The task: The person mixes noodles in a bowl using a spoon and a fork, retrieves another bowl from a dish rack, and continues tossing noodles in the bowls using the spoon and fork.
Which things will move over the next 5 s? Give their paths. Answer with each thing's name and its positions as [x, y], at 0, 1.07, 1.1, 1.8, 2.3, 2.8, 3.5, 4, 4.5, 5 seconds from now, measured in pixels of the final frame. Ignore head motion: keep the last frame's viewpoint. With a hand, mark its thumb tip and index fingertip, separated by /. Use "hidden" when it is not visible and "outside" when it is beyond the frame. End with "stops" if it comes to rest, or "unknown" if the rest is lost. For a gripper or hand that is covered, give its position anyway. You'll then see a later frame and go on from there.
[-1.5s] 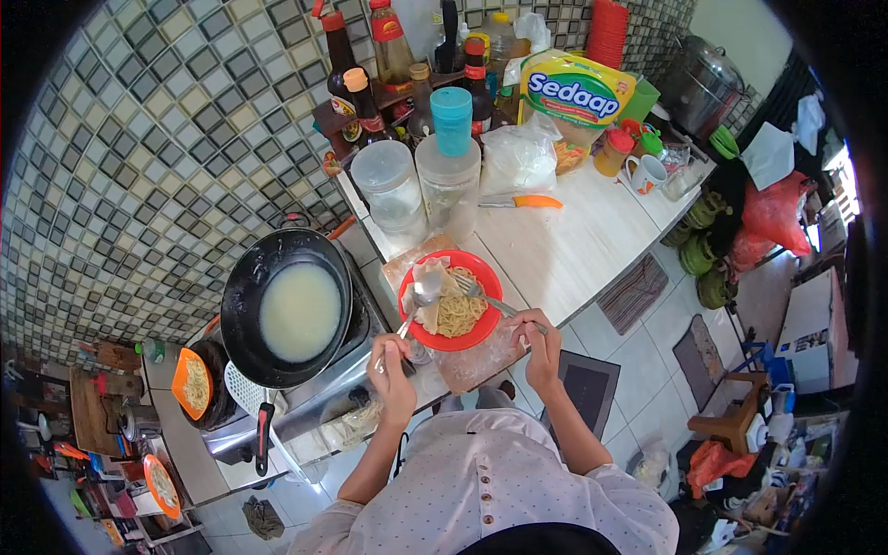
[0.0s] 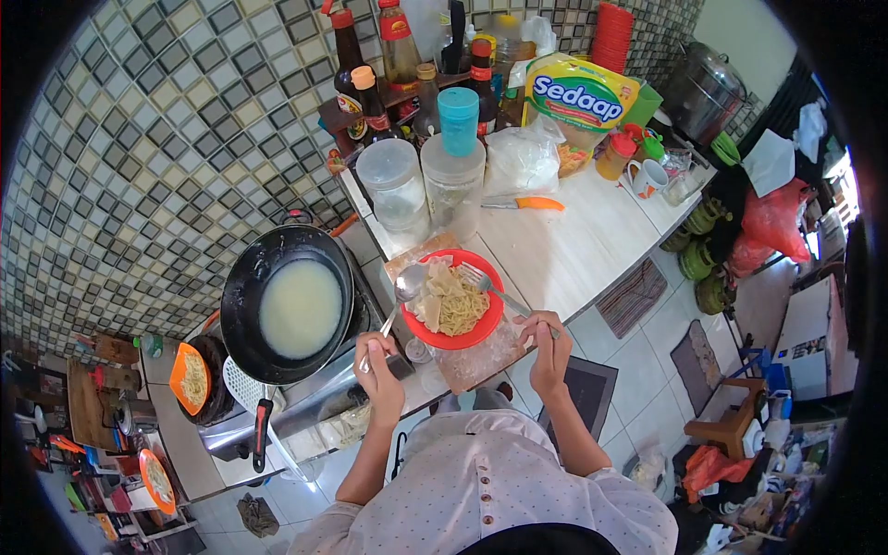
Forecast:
metal spoon: [394, 314] [419, 310] [419, 310] [420, 310] [420, 310] [419, 310] [419, 309] [412, 308] [439, 314] [431, 311]
left hand: [370, 340]/[387, 348] [402, 331]/[413, 339] [403, 331]/[414, 339] [407, 329]/[417, 336] [405, 328]/[416, 335] [406, 328]/[417, 335] [404, 328]/[414, 337] [397, 325]/[407, 334] [428, 327]/[436, 335] [418, 331]/[428, 338]
right hand: [543, 323]/[525, 325] [549, 318]/[529, 314] [546, 320]/[526, 316] [524, 334]/[515, 327] [525, 338]/[516, 329] [526, 336]/[519, 329] [521, 334]/[514, 326] [534, 332]/[519, 325] [534, 334]/[527, 329] [548, 333]/[537, 332]

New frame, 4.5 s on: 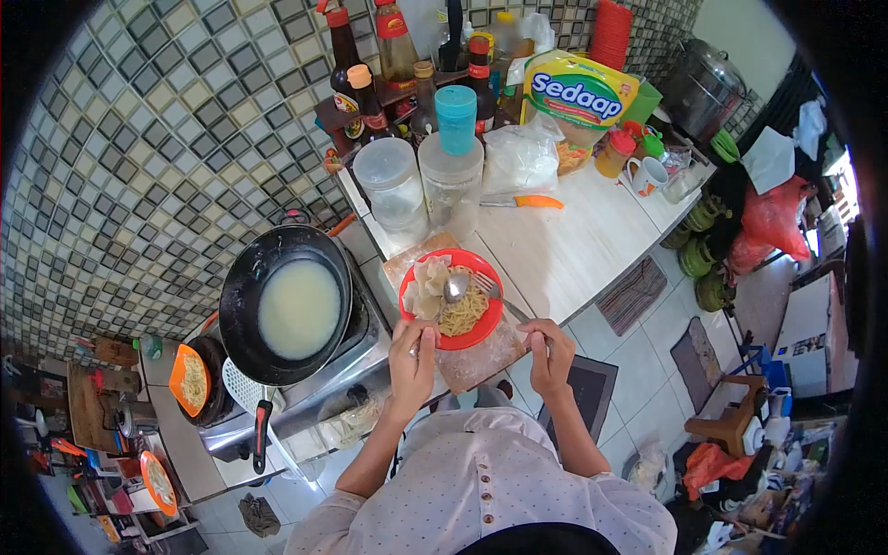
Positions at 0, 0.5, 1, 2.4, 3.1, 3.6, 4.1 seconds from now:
metal spoon: [437, 315] [430, 312] [420, 309] hidden [415, 309] [414, 309] hidden
metal fork: [511, 307] [515, 307] [499, 306] [497, 305] [494, 304] [492, 304] [502, 294]
left hand: [426, 329]/[434, 336] [417, 332]/[427, 339] [405, 331]/[416, 338] unknown
right hand: [533, 334]/[527, 329] [547, 333]/[537, 333] [532, 331]/[519, 326] [514, 330]/[507, 321] [516, 331]/[509, 322] [516, 327]/[509, 320] [533, 321]/[523, 315]

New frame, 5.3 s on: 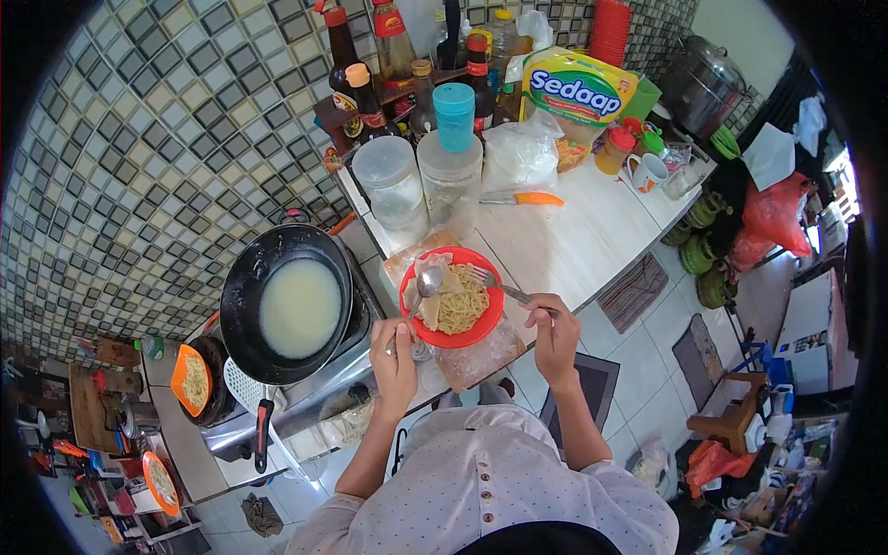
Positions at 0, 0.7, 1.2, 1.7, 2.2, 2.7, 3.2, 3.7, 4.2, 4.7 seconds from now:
metal spoon: [413, 307] [414, 308] [415, 311] [446, 325] [442, 324] [445, 325] [434, 331] [405, 323] [408, 320] [412, 317]
metal fork: [511, 290] [507, 294] [515, 293] [511, 296] [513, 297] [512, 302] [516, 307] [504, 292] [507, 286] [518, 296]
left hand: [403, 324]/[412, 332] [402, 326]/[411, 334] [400, 333]/[410, 343] [428, 342]/[436, 354] [424, 341]/[433, 353] [425, 340]/[435, 352] [416, 342]/[423, 358] [388, 336]/[399, 350] unknown
right hand: [537, 307]/[533, 307] [530, 309]/[527, 309] [551, 311]/[538, 311] [548, 315]/[530, 314] [552, 318]/[533, 315] [550, 321]/[532, 322] [557, 319]/[537, 325] [526, 301]/[520, 302] [539, 299]/[529, 299] [557, 304]/[543, 307]

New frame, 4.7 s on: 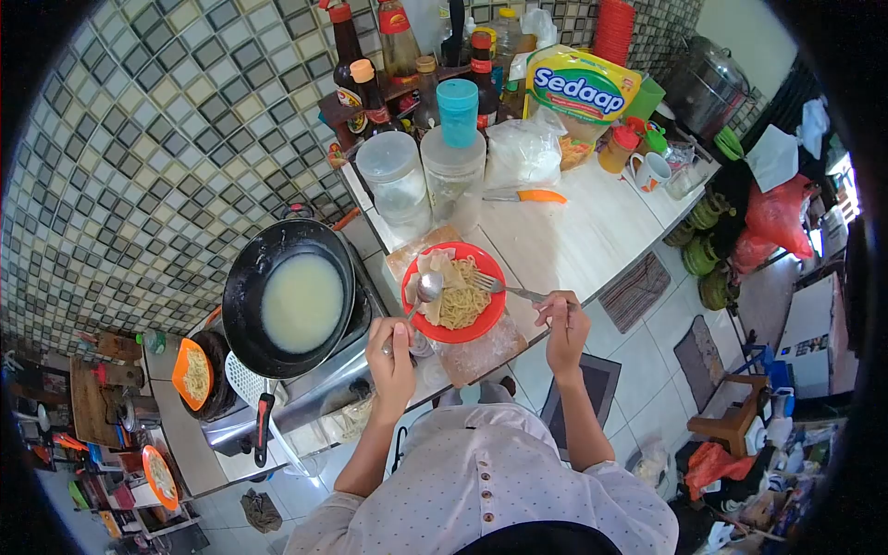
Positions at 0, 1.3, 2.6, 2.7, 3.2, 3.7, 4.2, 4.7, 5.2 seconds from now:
metal spoon: [413, 311] [438, 324] [435, 336] [424, 334] [411, 316] [407, 316] [407, 311] [410, 304] [419, 292]
metal fork: [520, 291] [522, 311] [524, 300] [516, 295] [503, 282] [500, 282] [500, 288] [500, 303] [491, 313]
left hand: [399, 324]/[408, 335] [412, 329]/[427, 345] [400, 337]/[413, 356] [395, 335]/[405, 354] [391, 327]/[402, 343] [393, 326]/[405, 338] [391, 323]/[403, 336] [392, 321]/[403, 334] [399, 299]/[407, 315]
right hand: [559, 300]/[545, 303] [569, 314]/[549, 322] [567, 313]/[551, 316] [555, 309]/[542, 311] [532, 297]/[523, 294] [529, 295]/[520, 294] [540, 286]/[521, 292] [537, 316]/[518, 320] [516, 337]/[502, 334]

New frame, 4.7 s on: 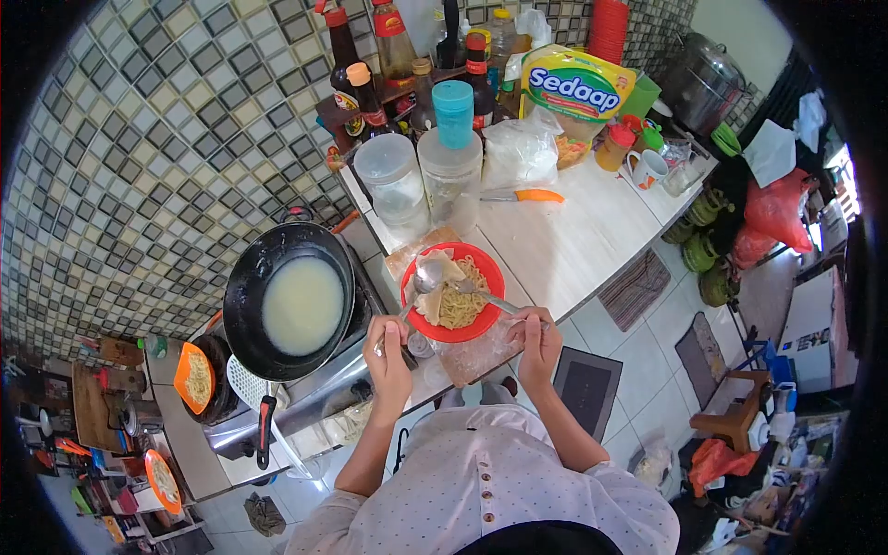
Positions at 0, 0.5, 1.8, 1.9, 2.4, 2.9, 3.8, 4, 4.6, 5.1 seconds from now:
metal spoon: [409, 304] [418, 292] [391, 296] [391, 296] [393, 299] [404, 291] [417, 296] [419, 292] [412, 295] [407, 297]
left hand: [391, 321]/[403, 334] [398, 299]/[406, 315] [368, 296]/[380, 316] [369, 297]/[383, 315] [371, 302]/[383, 320] [383, 296]/[394, 315] [394, 307]/[405, 323] [400, 300]/[408, 315] unknown
right hand: [535, 314]/[516, 319] [515, 335]/[502, 333] [537, 310]/[517, 312] [524, 309]/[509, 310] [524, 308]/[507, 310] [542, 313]/[523, 313] [545, 322]/[525, 319] [533, 322]/[516, 321] [517, 328]/[501, 327] [529, 316]/[513, 317]

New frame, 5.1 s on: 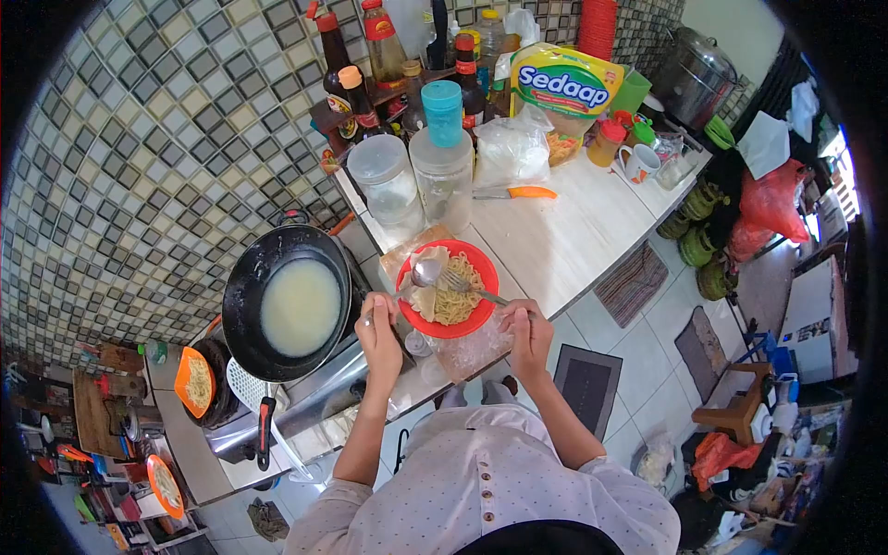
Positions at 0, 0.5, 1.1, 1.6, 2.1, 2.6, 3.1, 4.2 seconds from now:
metal spoon: [401, 293] [365, 299] [337, 350] [354, 396] [421, 411] [454, 396] [480, 322] [607, 205]
metal fork: [486, 296] [496, 291] [477, 306] [536, 389] [565, 366] [588, 346] [607, 329] [645, 237]
red bowl of noodles and dumplings: [447, 289] [447, 289] [447, 289] [447, 289] [447, 289] [462, 305] [554, 264] [621, 162]
left hand: [380, 295]/[392, 313] [323, 319]/[340, 331] [305, 365]/[320, 378] [322, 400]/[338, 414] [385, 415]/[405, 431] [421, 411]/[441, 421] [442, 329]/[458, 345] [599, 209]/[606, 222]
right hand: [522, 309]/[506, 310] [535, 305]/[515, 308] [525, 327]/[506, 325] [594, 351]/[569, 361] [498, 282]/[498, 283] [500, 311]/[515, 318] [580, 286]/[586, 299] [621, 197]/[631, 206]

